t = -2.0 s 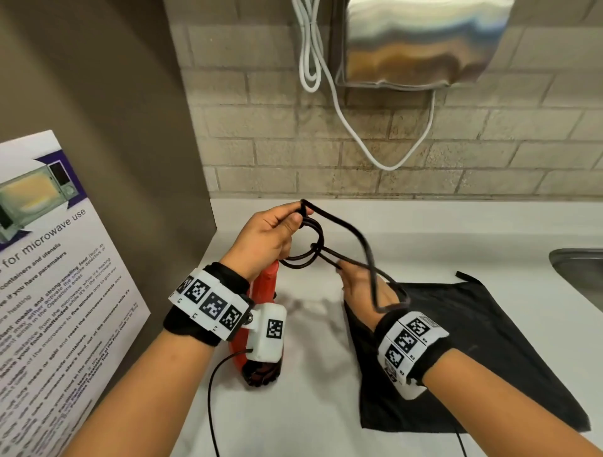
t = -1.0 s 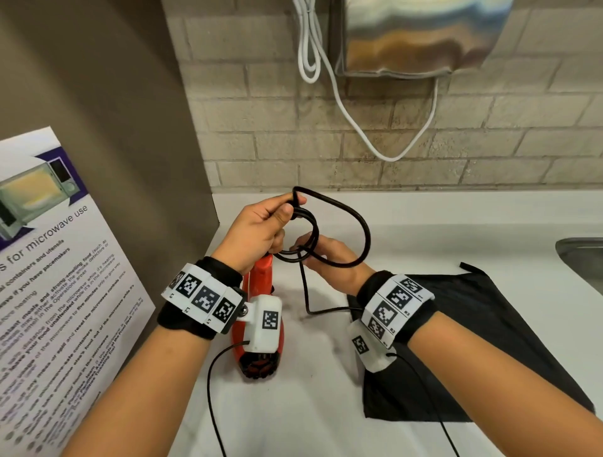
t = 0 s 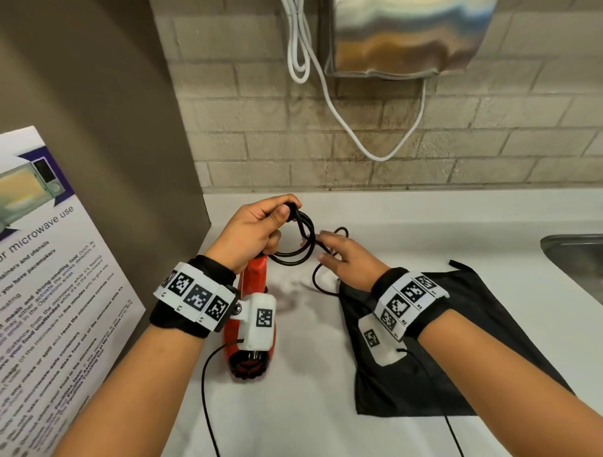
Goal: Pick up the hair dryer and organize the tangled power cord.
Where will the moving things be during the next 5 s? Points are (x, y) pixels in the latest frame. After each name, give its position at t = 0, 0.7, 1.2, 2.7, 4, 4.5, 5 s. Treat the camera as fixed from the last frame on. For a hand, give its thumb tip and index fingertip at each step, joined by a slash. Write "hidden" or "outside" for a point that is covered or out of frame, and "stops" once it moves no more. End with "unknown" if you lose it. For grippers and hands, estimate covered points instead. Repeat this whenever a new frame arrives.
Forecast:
red hair dryer: (251, 320) (247, 323) (249, 326) (252, 324) (266, 314) (273, 314) (275, 316)
black power cord: (301, 237) (298, 235) (291, 231) (308, 223) (313, 204) (323, 201) (324, 208)
left hand: (286, 205)/(300, 205) (289, 215)/(302, 212) (293, 217)/(298, 204) (297, 207)/(308, 197) (302, 196)/(315, 190) (307, 196)/(321, 189) (310, 194)/(322, 180)
right hand: (318, 254)/(304, 239) (313, 217)/(309, 228) (309, 193)/(311, 194) (367, 308)/(373, 299) (316, 226)/(315, 222) (320, 219)/(317, 204) (340, 239)/(334, 223)

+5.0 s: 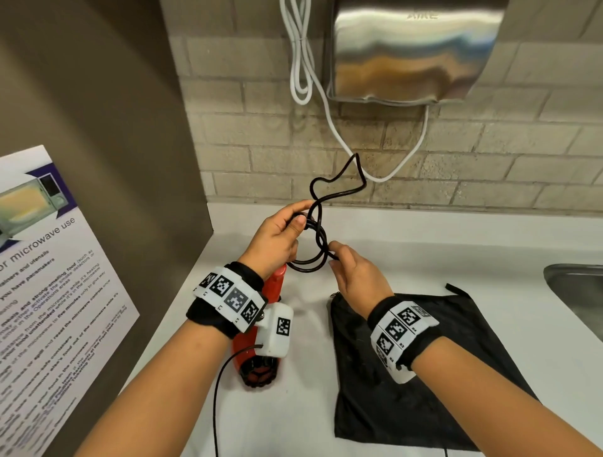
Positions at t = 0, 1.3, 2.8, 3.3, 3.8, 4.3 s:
black power cord: (314, 229) (290, 234) (307, 252) (306, 245) (309, 245) (314, 237)
left hand: (301, 215)/(314, 203) (267, 204)/(281, 209) (303, 225)/(314, 226) (296, 223)/(310, 217) (303, 229)/(320, 220) (304, 225)/(318, 223)
right hand: (328, 261)/(324, 244) (396, 305)/(398, 304) (304, 244)/(318, 233) (313, 249)/(317, 255) (330, 207)/(330, 209) (358, 220)/(354, 219)

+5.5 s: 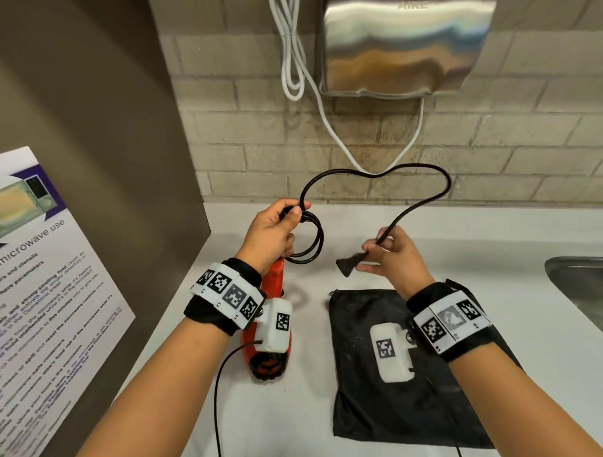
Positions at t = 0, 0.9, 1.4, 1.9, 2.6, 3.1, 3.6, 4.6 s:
red hair dryer: (267, 326) (269, 329) (265, 326) (266, 326) (266, 328) (265, 329) (260, 331) (248, 335)
black power cord: (311, 221) (325, 243) (306, 234) (312, 239) (313, 245) (307, 238) stops
left hand: (296, 208)/(309, 206) (313, 217)/(325, 204) (287, 203)/(303, 207) (302, 211)/(311, 212) (312, 216)/(321, 221) (305, 224)/(313, 217) (300, 225)/(308, 224) (305, 225)/(316, 224)
right hand: (369, 244)/(379, 239) (324, 236)/(318, 220) (391, 296)/(392, 295) (349, 236)/(340, 239) (310, 243)/(324, 231) (314, 243)/(319, 252) (330, 239)/(327, 245) (371, 254)/(375, 229)

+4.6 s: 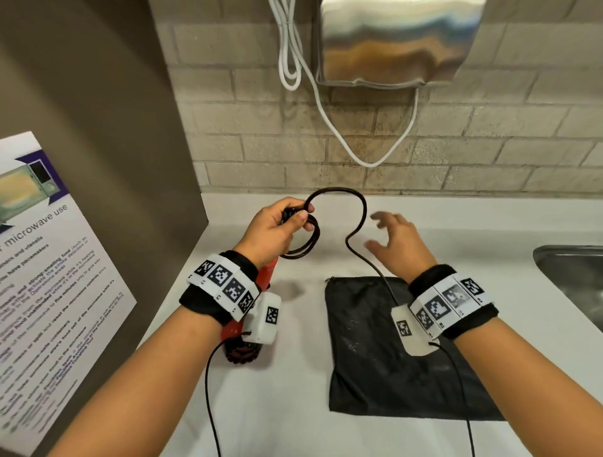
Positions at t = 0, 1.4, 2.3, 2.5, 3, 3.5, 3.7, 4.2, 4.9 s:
red hair dryer: (248, 316) (270, 315) (264, 310) (265, 310) (267, 312) stops
black power cord: (307, 224) (314, 219) (295, 218) (297, 220) (306, 224) (309, 230) (308, 229) (310, 233) (308, 228)
left hand: (302, 211)/(313, 210) (302, 197)/(313, 203) (274, 188)/(289, 193) (278, 188)/(292, 198) (293, 192)/(304, 203) (300, 197)/(312, 205) (304, 199)/(312, 207) (312, 214)/(321, 213) (311, 215)/(316, 209)
right hand: (366, 240)/(370, 216) (320, 234)/(323, 226) (383, 286)/(384, 288) (391, 291)/(394, 292) (315, 192)/(305, 193) (305, 225)/(303, 200) (304, 224)/(304, 212) (304, 236)/(301, 219) (340, 211)/(333, 215)

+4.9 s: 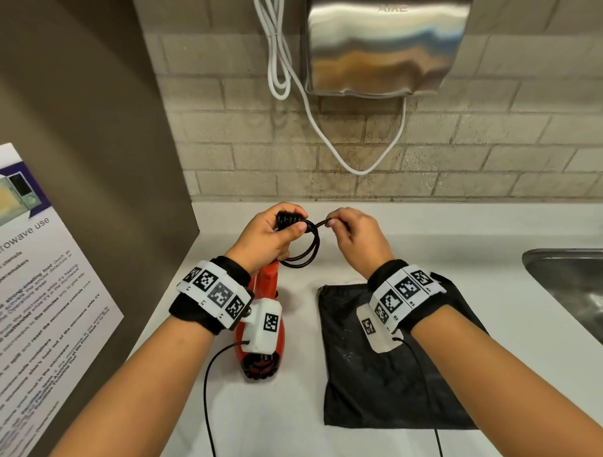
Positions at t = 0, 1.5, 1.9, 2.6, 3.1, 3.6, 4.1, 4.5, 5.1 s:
black power cord: (300, 237) (306, 229) (306, 228) (315, 238) (314, 233) (289, 228) (292, 239) stops
left hand: (302, 224)/(307, 219) (302, 212)/(309, 211) (301, 208)/(307, 208) (309, 216)/(319, 219) (304, 217)/(311, 202) (273, 203)/(282, 203) (281, 209)/(289, 210) (284, 208)/(289, 210) (290, 211)/(297, 215)
right hand: (331, 219)/(324, 223) (380, 288)/(382, 292) (396, 370)/(383, 361) (325, 247)/(330, 246) (306, 232)/(306, 220) (343, 276)/(343, 271) (333, 251)/(328, 249) (288, 220)/(290, 220) (290, 234)/(293, 227)

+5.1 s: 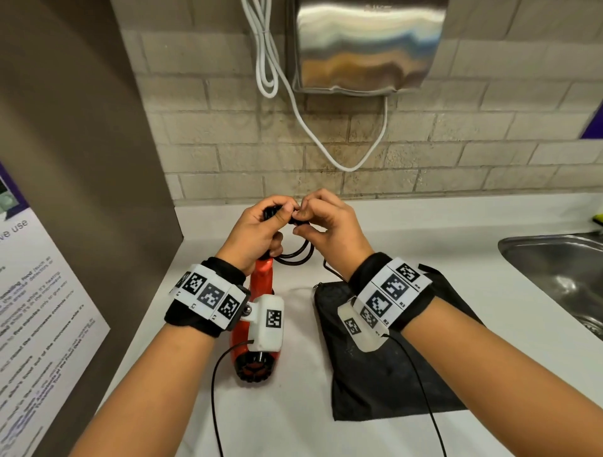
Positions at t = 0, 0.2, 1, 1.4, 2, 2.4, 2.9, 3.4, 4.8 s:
black power cord: (295, 234) (290, 236) (290, 234) (287, 231) (276, 223) (287, 225) (289, 232) (298, 230) (290, 236)
left hand: (291, 204)/(298, 208) (286, 209)/(290, 210) (292, 224)/(301, 201) (279, 218)/(287, 212) (263, 206)/(268, 198) (271, 207)/(279, 202) (277, 208)/(285, 204) (288, 213)/(297, 208) (294, 223)/(296, 216)
right hand: (291, 227)/(294, 220) (283, 231)/(299, 204) (307, 189)/(302, 192) (319, 199)/(319, 206) (354, 312)/(355, 317) (325, 244)/(321, 244) (295, 241)/(299, 238) (297, 236)/(293, 212) (282, 231)/(288, 222)

